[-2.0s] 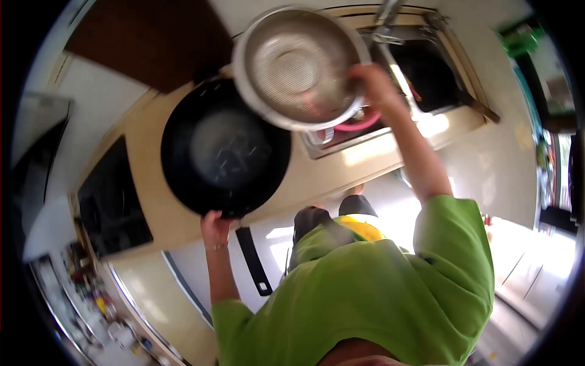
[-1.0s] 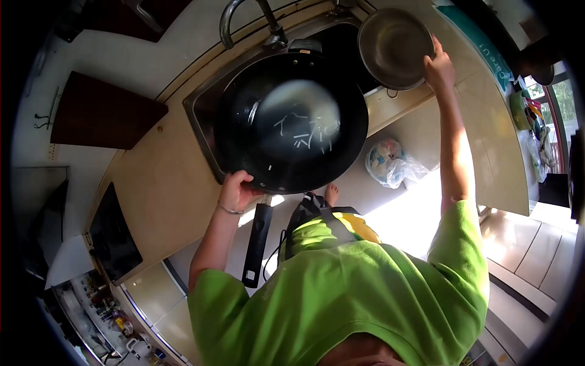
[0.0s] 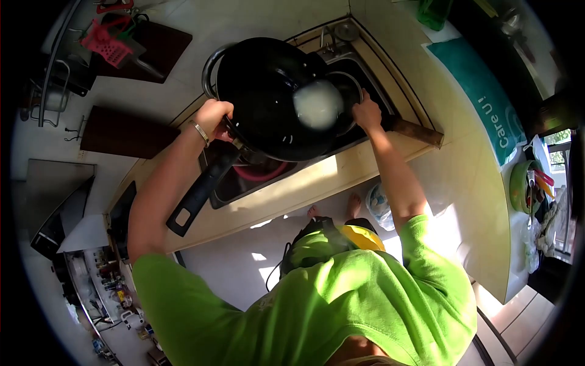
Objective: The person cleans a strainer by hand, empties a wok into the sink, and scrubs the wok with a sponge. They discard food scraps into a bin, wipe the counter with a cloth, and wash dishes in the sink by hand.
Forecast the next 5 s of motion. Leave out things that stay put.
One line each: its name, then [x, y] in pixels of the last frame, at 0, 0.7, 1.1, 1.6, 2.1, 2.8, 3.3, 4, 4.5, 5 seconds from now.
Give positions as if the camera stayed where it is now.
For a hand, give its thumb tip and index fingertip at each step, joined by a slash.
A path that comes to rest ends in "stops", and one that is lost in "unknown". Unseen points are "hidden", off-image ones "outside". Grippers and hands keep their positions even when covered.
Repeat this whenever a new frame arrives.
black wok with black handle: [279, 99] [314, 86] [317, 91] [315, 92] [315, 96] [292, 112] [284, 153] [287, 169] [291, 172] [298, 158]
round metal strainer: [347, 96] [340, 107] [336, 112] [336, 114] [337, 117] [357, 97] [357, 94] [335, 112] [342, 103] [342, 103]
left hand: [231, 110]/[230, 115] [286, 68]/[279, 73] [295, 69]/[288, 68] [296, 71]/[287, 71] [294, 73]/[286, 75] [241, 128]/[241, 126] [243, 196]/[243, 185] [263, 221]/[254, 207] [263, 217]/[256, 201] [262, 198]/[257, 181]
right hand: [358, 106]/[366, 89] [348, 117]/[361, 104] [346, 121]/[358, 108] [345, 121]/[357, 109] [348, 121]/[358, 110] [369, 107]/[374, 94] [382, 88]/[379, 83] [347, 108]/[356, 100] [293, 178]/[275, 183] [318, 143]/[303, 143]

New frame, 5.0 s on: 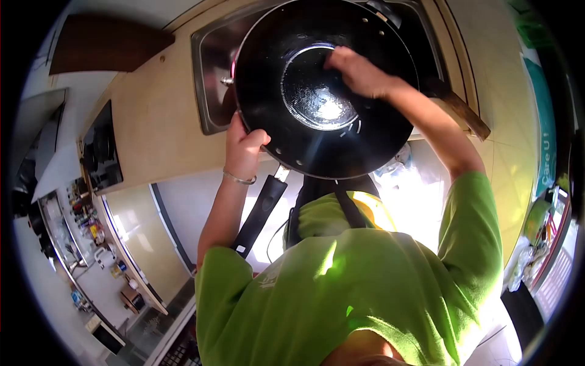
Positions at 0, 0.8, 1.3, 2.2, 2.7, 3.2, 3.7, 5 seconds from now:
black wok with black handle: [325, 89] [339, 57] [333, 47] [323, 34] [323, 31] [321, 30] [326, 45] [189, 139]
round metal strainer: [379, 41] [379, 41] [379, 41] [379, 41] [379, 41] [379, 41] [385, 44] [392, 71]
left hand: [264, 133]/[260, 108] [289, 84]/[286, 54] [296, 70]/[288, 42] [295, 42]/[294, 11] [302, 30]/[297, 5] [295, 26]/[289, 4] [296, 62]/[284, 40] [198, 196]/[193, 185]
right hand: [350, 76]/[331, 70] [378, 107]/[365, 89] [358, 100]/[353, 82] [357, 69]/[372, 45] [344, 74]/[355, 51] [358, 76]/[364, 54] [398, 22]/[394, 24] [411, 84]/[418, 84]

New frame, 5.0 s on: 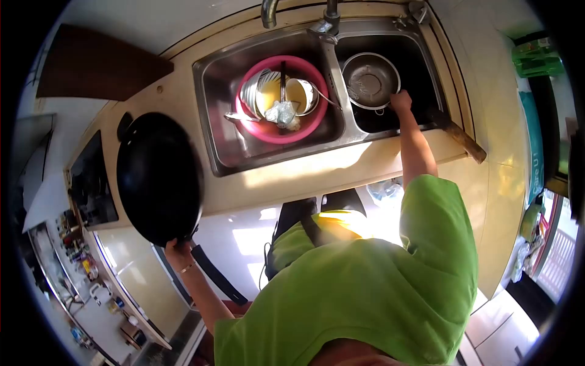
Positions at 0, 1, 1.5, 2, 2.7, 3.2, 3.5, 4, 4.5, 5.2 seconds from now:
black wok with black handle: [160, 178] [153, 169] stops
round metal strainer: [370, 81] [391, 75] [390, 84] [387, 97] [373, 77] [382, 75] [382, 70] [377, 65] [367, 59] [376, 79]
clear plastic bin liner: [386, 190] [386, 190] [386, 190] [386, 190] [386, 190] [386, 190] [386, 190] [386, 190] [386, 190] [401, 190]
left hand: [173, 240]/[168, 227] [159, 215]/[167, 211] unknown
right hand: [392, 93]/[401, 92] [420, 92]/[422, 92] unknown

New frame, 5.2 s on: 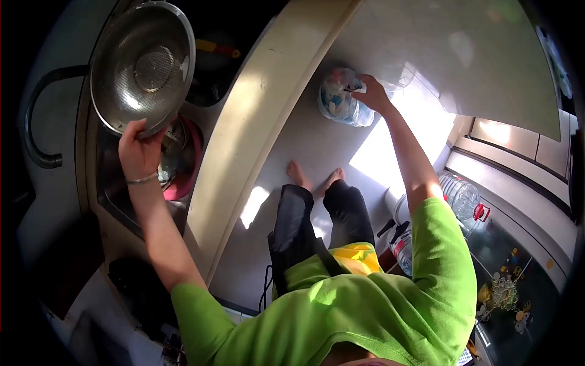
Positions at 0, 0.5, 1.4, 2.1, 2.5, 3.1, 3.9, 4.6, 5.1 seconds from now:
round metal strainer: [144, 70] [125, 100] [114, 102] [173, 144] [264, 146] [334, 92] [350, 91] stops
clear plastic bin liner: [349, 97] [360, 95] [359, 98] [358, 99] [348, 97] [352, 98] [369, 122] stops
left hand: [139, 121]/[150, 108] [134, 152]/[138, 138] [129, 154]/[133, 137] [190, 194]/[194, 153] [280, 197]/[275, 167] [325, 109]/[325, 103] [332, 101]/[331, 87] stops
right hand: [354, 93]/[356, 76] [343, 104]/[338, 87] [329, 90]/[331, 84] [348, 118]/[350, 96] [335, 104]/[334, 94] [333, 99]/[331, 90] [335, 92]/[335, 88] [335, 94]/[334, 88] [347, 106]/[342, 98]

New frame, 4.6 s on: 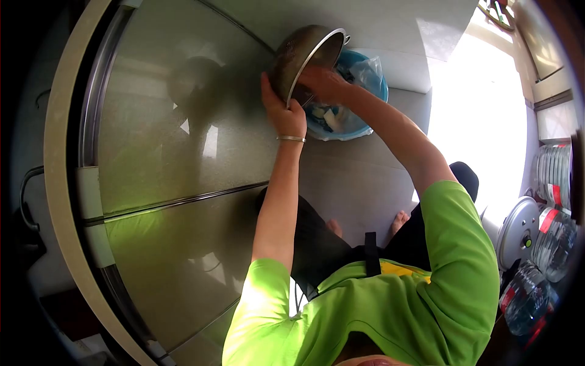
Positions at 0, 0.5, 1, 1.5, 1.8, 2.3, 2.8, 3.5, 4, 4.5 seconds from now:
round metal strainer: [309, 66] [300, 61] [284, 64] [272, 71] [269, 71] [283, 71] [274, 65] hidden [51, 261] [85, 266]
clear plastic bin liner: [355, 96] [355, 96] [355, 96] [343, 97] [338, 100] [343, 93] [339, 105] [213, 122] stops
left hand: [287, 99]/[263, 75] [283, 97]/[257, 74] [278, 103]/[247, 85] [268, 111]/[236, 97] [264, 114]/[231, 100] [272, 111]/[247, 99] [274, 105]/[266, 94] [38, 162]/[36, 143] [55, 297]/[58, 288] [85, 289]/[90, 288]
right hand: [308, 92]/[298, 83] [338, 101]/[321, 92] [331, 99]/[319, 89] [355, 73]/[351, 60] [342, 83]/[342, 75] [316, 114]/[323, 106] [314, 107]/[313, 89] [333, 30]/[335, 42] unknown

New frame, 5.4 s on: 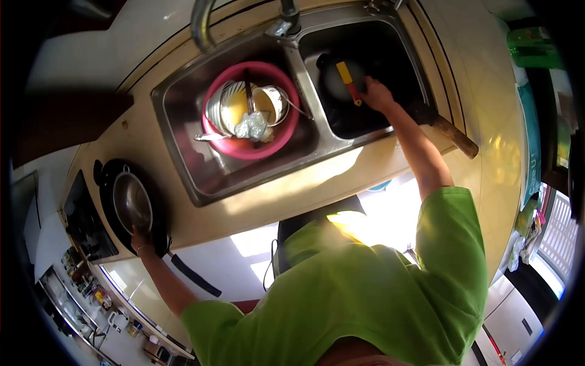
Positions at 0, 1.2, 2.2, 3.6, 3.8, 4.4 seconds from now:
yellow sponge brush with red handle: [349, 82] [358, 109] [372, 81] [388, 107] [386, 93] [380, 94]
left hand: [140, 221]/[141, 229] [326, 88]/[326, 97] [315, 83]/[326, 92] [316, 80]/[322, 87] unknown
right hand: [360, 95]/[365, 77] [371, 108]/[358, 103] [381, 90]/[380, 89] [393, 105]/[397, 103] [394, 99]/[395, 100] [390, 102]/[392, 101]

